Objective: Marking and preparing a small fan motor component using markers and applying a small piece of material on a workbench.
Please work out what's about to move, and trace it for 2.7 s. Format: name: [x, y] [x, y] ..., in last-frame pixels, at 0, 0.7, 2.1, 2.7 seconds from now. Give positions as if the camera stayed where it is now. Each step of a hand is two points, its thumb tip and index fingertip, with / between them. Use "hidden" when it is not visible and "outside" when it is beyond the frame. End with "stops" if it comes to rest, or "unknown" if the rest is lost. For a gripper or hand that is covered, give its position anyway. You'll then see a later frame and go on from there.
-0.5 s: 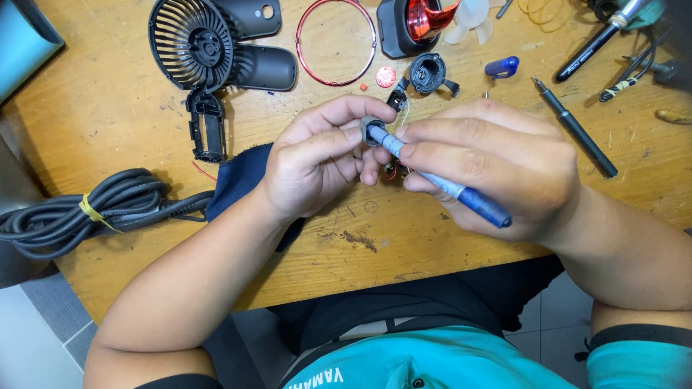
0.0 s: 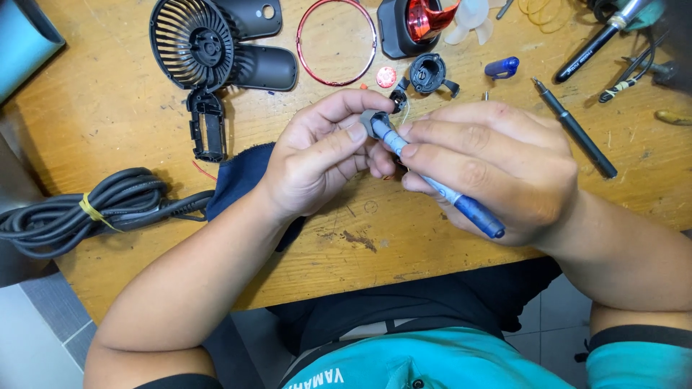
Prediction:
left hand: [362, 132]/[389, 106] [351, 119]/[382, 108] [355, 125]/[370, 113] [356, 120]/[383, 95]

